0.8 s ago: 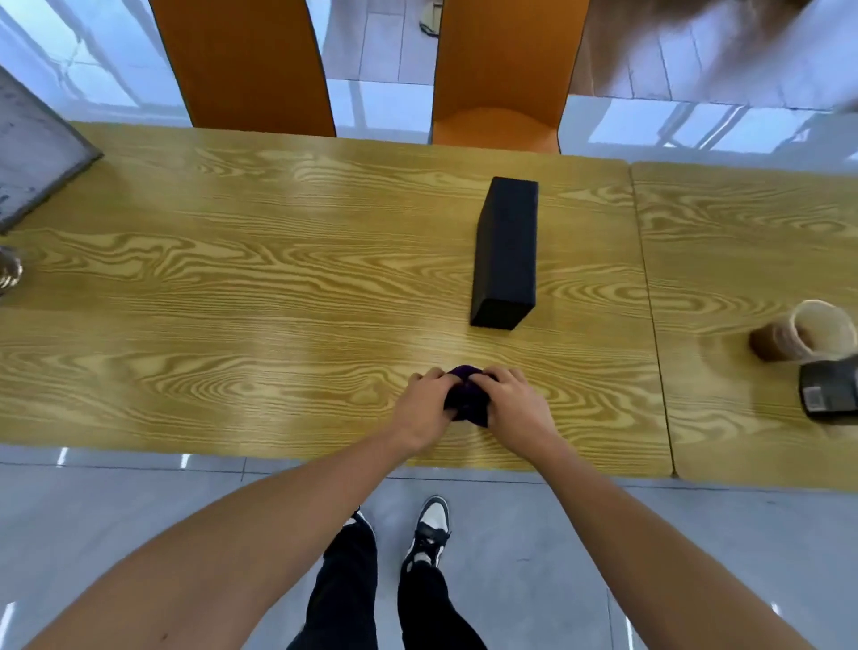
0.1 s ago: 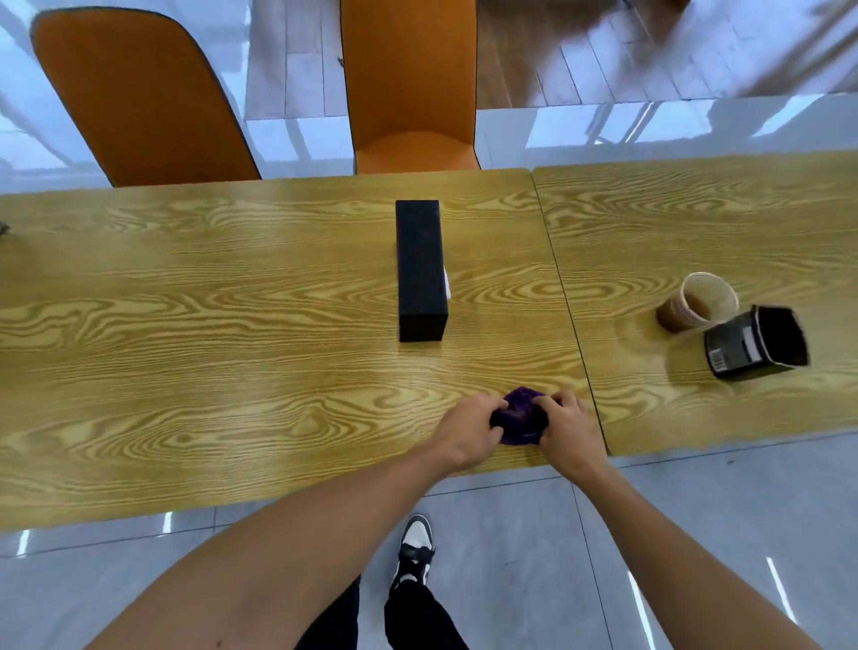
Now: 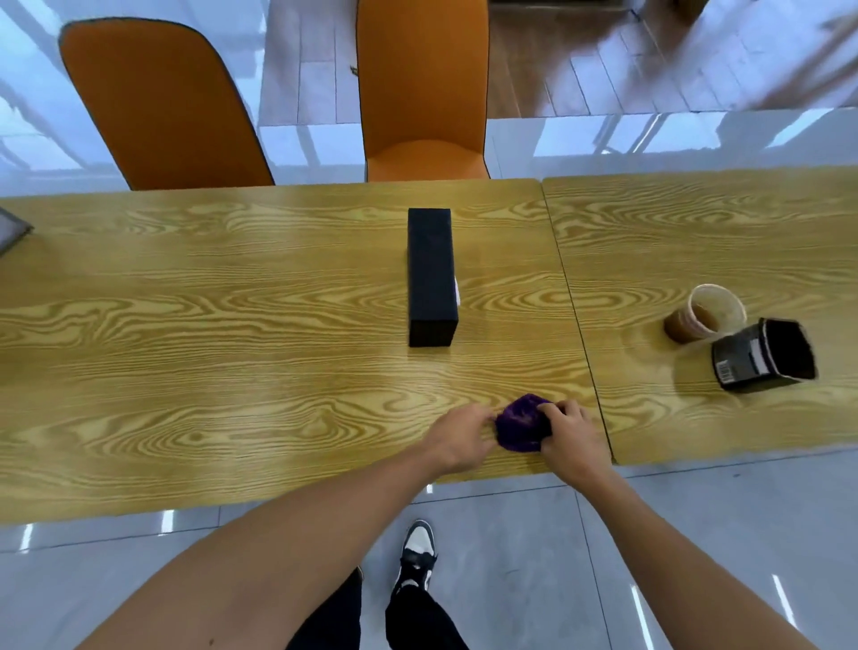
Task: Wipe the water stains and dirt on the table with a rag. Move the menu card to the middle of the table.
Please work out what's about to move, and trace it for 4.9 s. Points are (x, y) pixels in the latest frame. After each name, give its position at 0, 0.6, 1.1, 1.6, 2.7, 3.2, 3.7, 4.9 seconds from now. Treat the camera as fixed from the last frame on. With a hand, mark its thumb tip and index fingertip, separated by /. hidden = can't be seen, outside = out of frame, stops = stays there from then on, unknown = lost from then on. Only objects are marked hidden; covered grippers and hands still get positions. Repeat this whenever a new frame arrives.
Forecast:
framed menu card: (11, 228) (11, 228) (11, 228) (11, 228) outside (141, 204) (267, 238) (300, 244)
left hand: (494, 440)/(500, 419) (277, 368)/(259, 347) outside outside outside (57, 200)/(14, 209) (190, 232)/(148, 233) (219, 241)/(177, 232)
right hand: (549, 443)/(539, 411) (286, 374)/(285, 332) outside outside outside (143, 193)/(155, 178) (269, 233)/(285, 223) (295, 243)/(325, 243)

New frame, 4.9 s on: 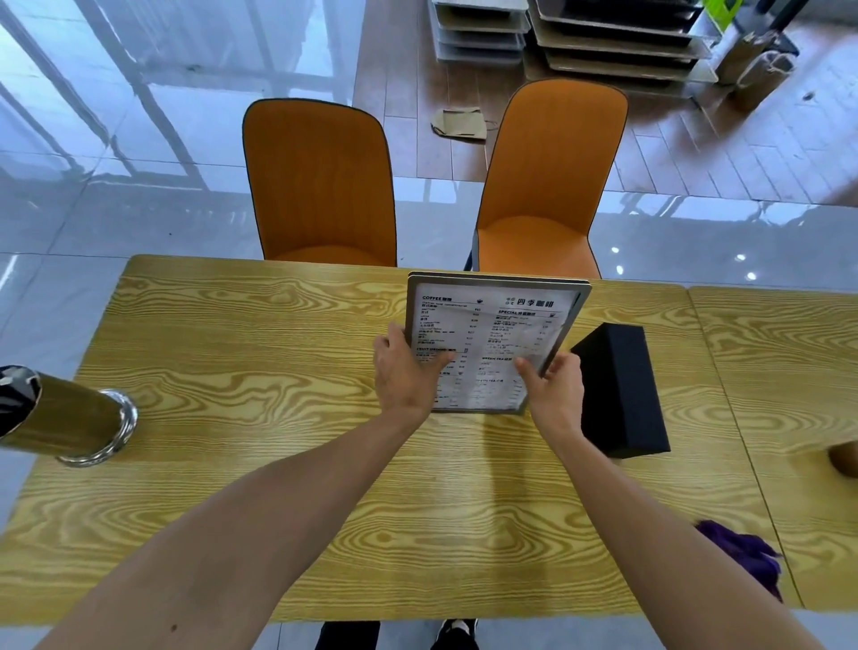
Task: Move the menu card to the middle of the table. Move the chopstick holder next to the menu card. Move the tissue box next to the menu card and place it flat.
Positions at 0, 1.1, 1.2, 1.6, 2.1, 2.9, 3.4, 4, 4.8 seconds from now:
metal chopstick holder: (59, 417) (59, 417) (62, 415) (129, 377) (304, 360) (363, 370) stops
black tissue box: (621, 389) (621, 389) (621, 389) (621, 389) (621, 389) (621, 389) (621, 389) (626, 393) (598, 398)
left hand: (456, 352)/(413, 338) (39, 443)/outside (34, 440)/outside (103, 390)/(58, 373) (296, 375)/(266, 343) (362, 399)/(323, 367) (484, 446)/(465, 427) (626, 424)/(599, 407) (586, 440)/(585, 439)
right hand: (520, 358)/(542, 357) (47, 442)/(50, 363) (25, 446)/(28, 372) (96, 386)/(107, 341) (292, 370)/(309, 332) (364, 390)/(383, 383) (554, 379)/(558, 385) (642, 391)/(644, 401) (580, 409)/(610, 415)

